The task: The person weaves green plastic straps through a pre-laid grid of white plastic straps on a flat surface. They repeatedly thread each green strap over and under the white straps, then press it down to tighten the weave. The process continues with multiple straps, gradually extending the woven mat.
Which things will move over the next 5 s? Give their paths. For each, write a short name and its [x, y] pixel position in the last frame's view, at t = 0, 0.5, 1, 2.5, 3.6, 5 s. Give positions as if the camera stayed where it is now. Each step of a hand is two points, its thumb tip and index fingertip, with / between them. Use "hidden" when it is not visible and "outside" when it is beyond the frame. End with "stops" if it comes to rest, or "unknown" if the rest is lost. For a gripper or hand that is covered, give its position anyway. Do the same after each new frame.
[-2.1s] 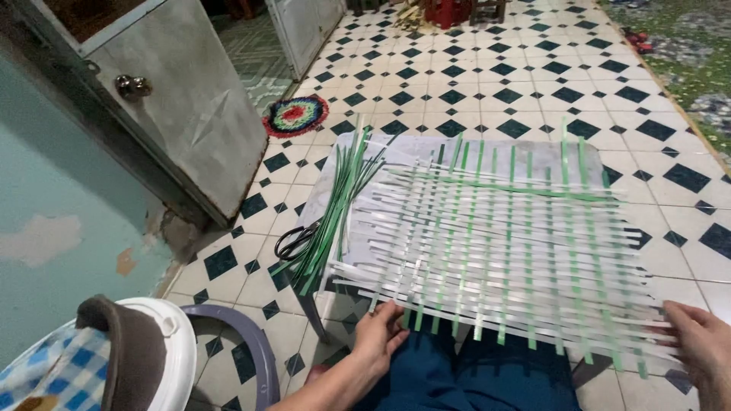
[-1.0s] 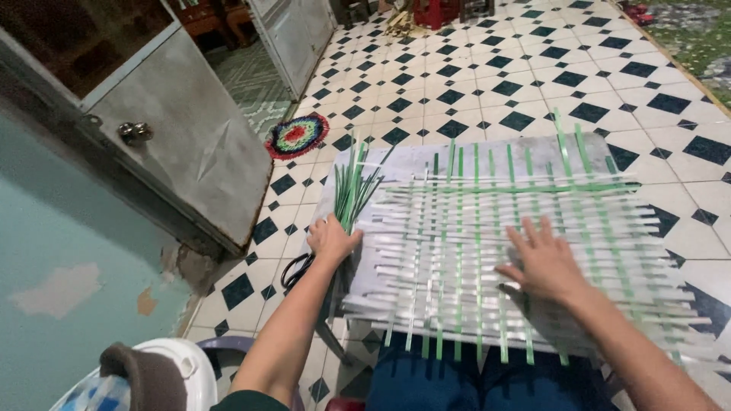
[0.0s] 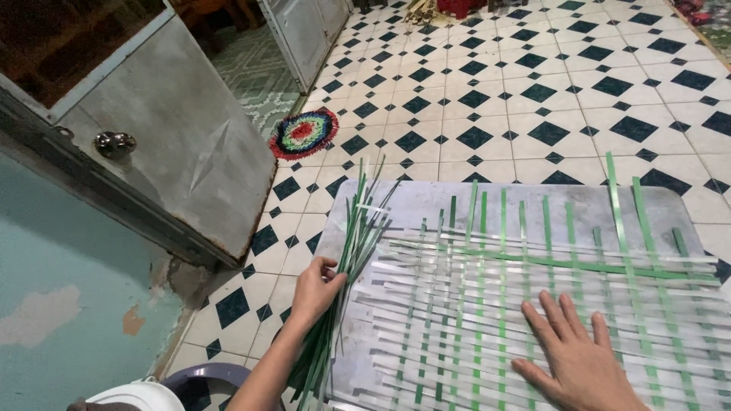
green plastic strap: hidden [338, 265] [324, 248] [370, 257] [361, 246] [366, 319]
left hand: [343, 274]/[336, 266] [333, 270]/[336, 271] [323, 248]/[324, 245] [364, 260]/[366, 263] [358, 242]/[360, 239] outside/[317, 407]
right hand: [510, 358]/[524, 300] [509, 360]/[524, 301] [509, 362]/[527, 303] [462, 239]/[473, 228] [516, 254]/[531, 231] unknown

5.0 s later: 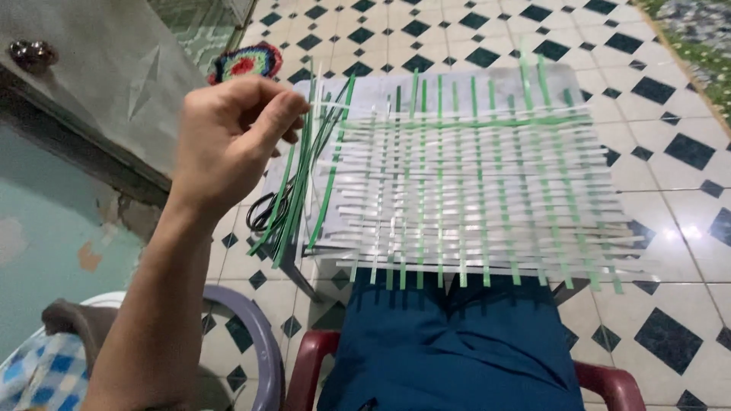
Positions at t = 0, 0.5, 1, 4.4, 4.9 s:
green plastic strap: hidden hidden outside [719, 228] [669, 178]
left hand: [300, 103]/[305, 109] [367, 136]/[364, 145] [385, 299]/[412, 232] [528, 89]/[541, 81] [544, 94]/[552, 95]

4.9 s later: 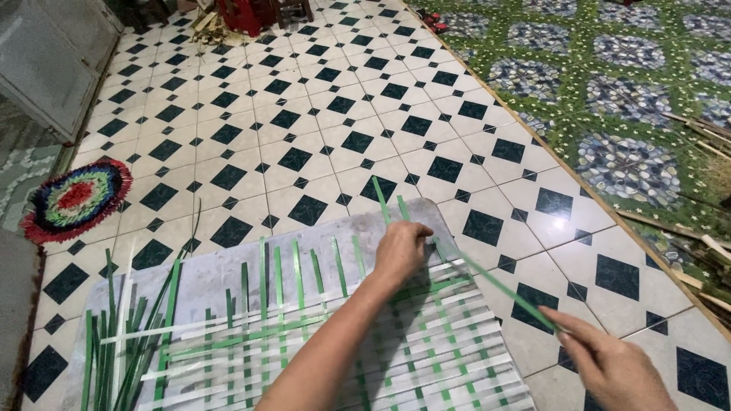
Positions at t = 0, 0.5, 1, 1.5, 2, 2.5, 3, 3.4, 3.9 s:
green plastic strap: [577, 339] [561, 353] [593, 286] [570, 257] [577, 226] [566, 247] [522, 250] [482, 247] [481, 257]
left hand: [422, 237]/[430, 235] [425, 240]/[431, 234] [405, 252]/[413, 247] [409, 253]/[414, 250] [409, 259]/[412, 251] [407, 261]/[406, 256] [379, 257]/[385, 265] [378, 273]/[379, 265] [371, 252]/[375, 251]
right hand: [566, 341]/[548, 311] [555, 358]/[534, 322] [560, 270]/[546, 268] [509, 252]/[495, 251] [488, 246]/[480, 244] [477, 258]/[469, 256] [465, 253]/[476, 260] [408, 258]/[408, 255] [398, 260]/[396, 251]

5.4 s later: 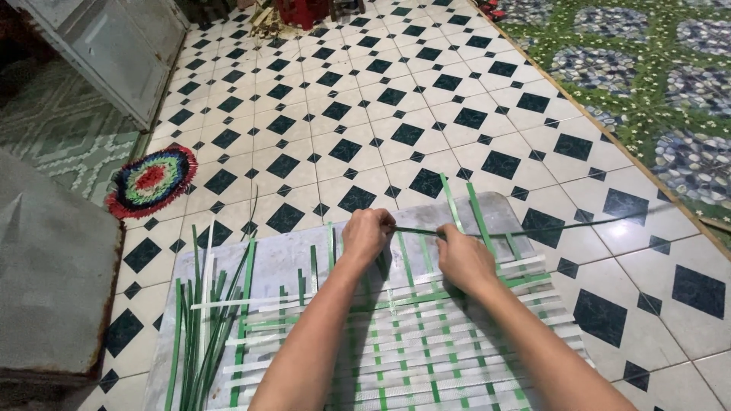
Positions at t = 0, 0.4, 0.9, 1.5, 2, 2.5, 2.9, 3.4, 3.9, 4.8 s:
green plastic strap: [520, 233] [518, 238] [509, 225] [497, 228] [528, 242] [563, 239] [625, 187] [652, 262] [669, 271] [655, 279]
left hand: [387, 228]/[394, 226] [391, 241]/[395, 240] [393, 262]/[394, 255] [426, 278]/[421, 260] [416, 271]/[418, 263] [438, 267]/[436, 248] [476, 292]/[468, 265] [474, 293]/[469, 271] [529, 294]/[521, 268] [529, 295]/[526, 267]
right hand: [438, 242]/[438, 233] [437, 239]/[437, 239] [427, 254]/[443, 256] [499, 202]/[494, 200] [527, 232]/[537, 244] [547, 236]/[545, 241] [540, 220]/[547, 223] [639, 254]/[634, 265] [656, 268]/[634, 248] [577, 253]/[556, 245]

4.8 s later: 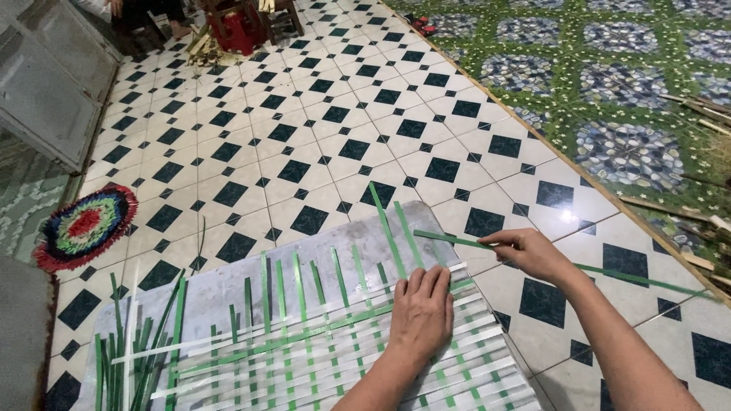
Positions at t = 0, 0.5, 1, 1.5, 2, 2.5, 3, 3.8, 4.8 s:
green plastic strap: [560, 264] [556, 250] [572, 227] [562, 211] [519, 223] [506, 233] [499, 245] [506, 235] [500, 224]
right hand: [495, 249]/[478, 244] [501, 250]/[495, 251] [497, 244]/[493, 245] [488, 220]/[487, 222] [475, 237]/[470, 242] [460, 249]/[459, 251] [473, 248]/[486, 252] [480, 239]/[486, 243] [465, 237]/[475, 240]

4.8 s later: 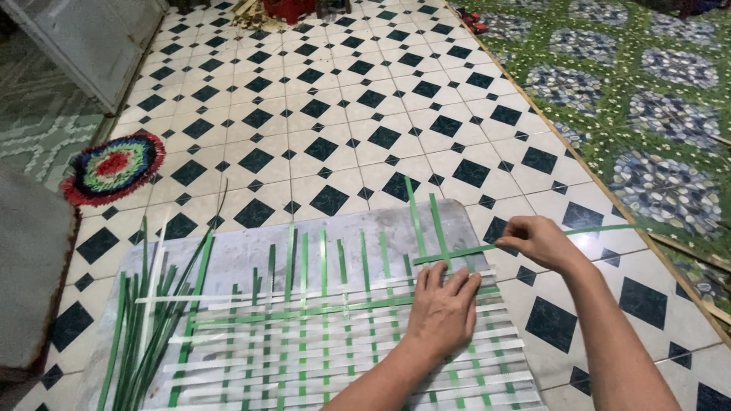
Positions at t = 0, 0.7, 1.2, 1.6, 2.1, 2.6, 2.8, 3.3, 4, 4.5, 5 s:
green plastic strap: [537, 236] [509, 249] [496, 246] [494, 253] [503, 246] [508, 246] [506, 244] [494, 254] [480, 253] stops
left hand: [475, 304]/[478, 273] [475, 305]/[478, 275] [474, 308]/[477, 278] [474, 306]/[478, 278] [474, 308]/[478, 278] [450, 287]/[404, 254] [446, 299]/[402, 261] [404, 289]/[386, 255] [354, 293]/[324, 248] [339, 283]/[309, 253] [337, 284]/[336, 277]
right hand: [497, 244]/[507, 248] [470, 253]/[482, 244] [481, 247]/[501, 249] [481, 250]/[497, 256] [495, 243]/[514, 248] [487, 246]/[507, 251] [483, 246]/[500, 249] [492, 250]/[493, 251] [487, 253]/[489, 259] [491, 243]/[489, 249] [496, 242]/[515, 248]

